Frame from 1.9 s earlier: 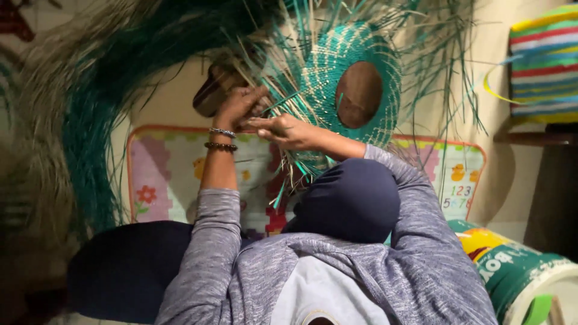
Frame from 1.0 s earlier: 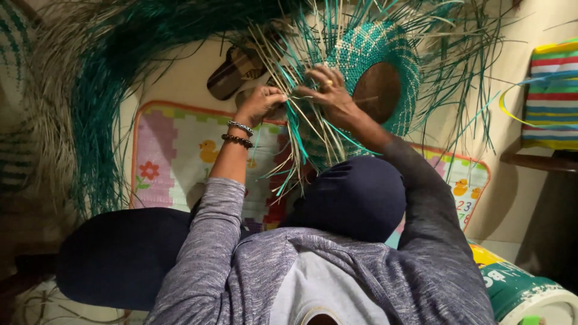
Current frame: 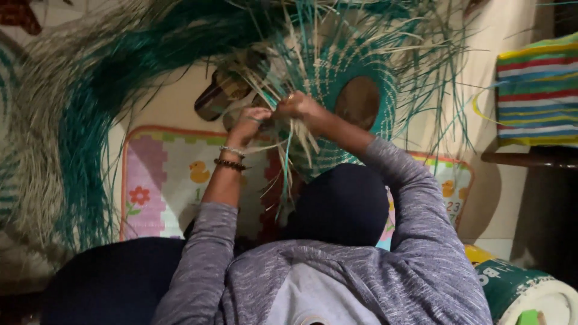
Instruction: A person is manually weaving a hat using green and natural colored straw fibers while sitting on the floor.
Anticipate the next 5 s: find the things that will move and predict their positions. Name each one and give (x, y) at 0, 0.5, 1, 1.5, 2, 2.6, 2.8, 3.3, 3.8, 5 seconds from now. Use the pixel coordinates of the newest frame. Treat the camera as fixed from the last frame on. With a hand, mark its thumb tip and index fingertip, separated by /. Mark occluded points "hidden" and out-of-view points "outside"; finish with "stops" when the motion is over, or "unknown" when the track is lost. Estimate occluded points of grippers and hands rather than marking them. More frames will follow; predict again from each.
left hand: (264, 115)/(273, 114) (267, 112)/(270, 112) (272, 109)/(269, 108) (274, 106)/(273, 108) (279, 110)/(276, 105) (275, 109)/(273, 112) (277, 113)/(273, 114) (283, 105)/(278, 113) (292, 110)/(283, 110) (291, 106)/(274, 111)
right hand: (274, 119)/(273, 117) (275, 114)/(280, 108) (278, 110)/(277, 109) (279, 121)/(277, 121) (272, 97)/(266, 69) (283, 120)/(285, 114) (276, 109)/(277, 106) (284, 107)/(285, 106) (281, 103)/(284, 103) (285, 96)/(282, 84)

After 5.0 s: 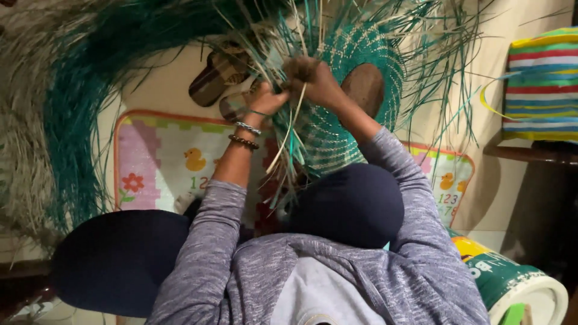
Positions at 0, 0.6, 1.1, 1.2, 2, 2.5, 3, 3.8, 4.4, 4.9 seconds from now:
left hand: (294, 94)/(276, 98) (286, 96)/(271, 101) (292, 95)/(276, 102) (291, 94)/(282, 98) (292, 98)/(279, 97) (295, 95)/(285, 95) (286, 96)/(282, 99) (298, 101)/(288, 101) (295, 91)/(285, 101) (287, 102)/(280, 100)
right hand: (290, 83)/(287, 69) (295, 97)/(296, 96) (289, 100)/(292, 94) (286, 94)/(290, 91) (298, 105)/(298, 105) (294, 102)/(299, 101) (289, 89)/(291, 83) (310, 108)/(305, 106) (297, 56)/(292, 48) (294, 76)/(293, 75)

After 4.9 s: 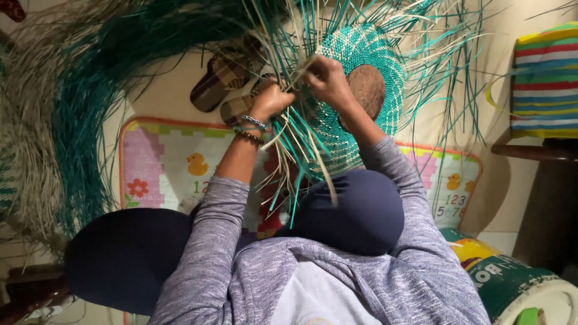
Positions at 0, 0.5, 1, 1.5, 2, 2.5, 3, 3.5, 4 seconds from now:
left hand: (292, 99)/(286, 97) (303, 96)/(282, 93) (288, 94)/(286, 85) (306, 92)/(290, 89) (299, 94)/(278, 98) (281, 81)/(270, 103) (279, 101)/(277, 105) (281, 98)/(278, 100) (275, 98)/(269, 93)
right hand: (299, 74)/(298, 73) (306, 108)/(297, 99) (298, 113)/(298, 108) (303, 97)/(302, 88) (330, 57)/(329, 62) (265, 119)/(265, 127) (293, 125)/(273, 111) (303, 132)/(296, 84) (277, 99)/(290, 87)

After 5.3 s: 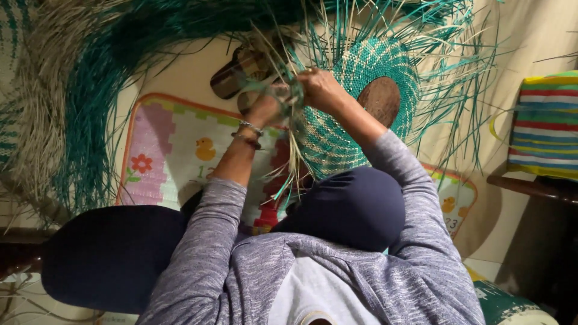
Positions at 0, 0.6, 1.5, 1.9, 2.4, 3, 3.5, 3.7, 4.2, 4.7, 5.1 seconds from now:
left hand: (296, 99)/(295, 95) (294, 95)/(289, 104) (293, 98)/(289, 97) (311, 95)/(300, 101) (299, 96)/(293, 89) (317, 98)/(299, 97) (310, 97)/(299, 97) (314, 94)/(303, 95) (306, 96)/(298, 102) (309, 93)/(304, 98) (311, 92)/(308, 96)
right hand: (304, 93)/(298, 91) (300, 97)/(298, 85) (300, 94)/(305, 87) (310, 91)/(309, 90) (308, 88)/(304, 80) (312, 106)/(310, 103) (315, 99)/(313, 92) (311, 95)/(318, 95) (317, 99)/(317, 97) (320, 101)/(319, 99) (313, 74)/(317, 68)

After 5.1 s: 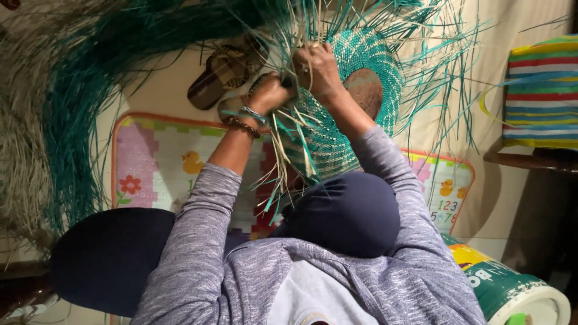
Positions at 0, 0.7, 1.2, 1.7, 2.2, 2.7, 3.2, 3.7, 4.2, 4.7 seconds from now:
left hand: (294, 86)/(292, 91) (288, 83)/(281, 89) (291, 82)/(279, 90) (298, 90)/(281, 93) (277, 86)/(270, 93) (271, 100)/(270, 102) (267, 97)/(270, 95) (270, 94)/(276, 95) (275, 94)/(275, 95) (274, 91)/(275, 91)
right hand: (292, 68)/(296, 62) (299, 102)/(290, 98) (301, 91)/(300, 81) (319, 74)/(319, 72) (252, 126)/(248, 121) (314, 103)/(296, 84) (271, 93)/(279, 86) (278, 100)/(276, 93) (276, 99)/(274, 99) (273, 94)/(275, 90)

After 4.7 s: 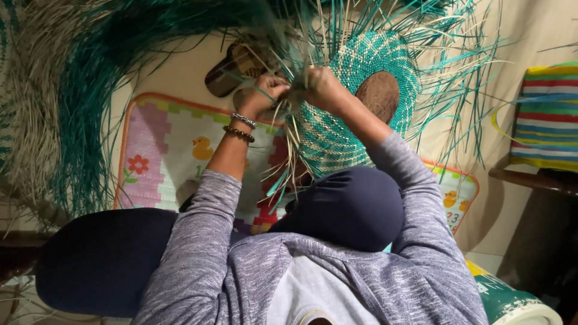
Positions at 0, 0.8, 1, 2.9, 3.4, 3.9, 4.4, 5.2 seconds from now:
left hand: (290, 89)/(291, 88) (291, 84)/(287, 91) (295, 88)/(293, 92) (300, 85)/(295, 89) (305, 84)/(293, 88) (308, 84)/(302, 90) (311, 81)/(309, 87) (311, 85)/(307, 84)
right hand: (291, 91)/(293, 87) (289, 83)/(301, 81) (297, 90)/(296, 92) (307, 83)/(306, 79) (314, 89)/(316, 88) (319, 89)/(318, 88) (319, 90)/(316, 89) (324, 108)/(320, 108)

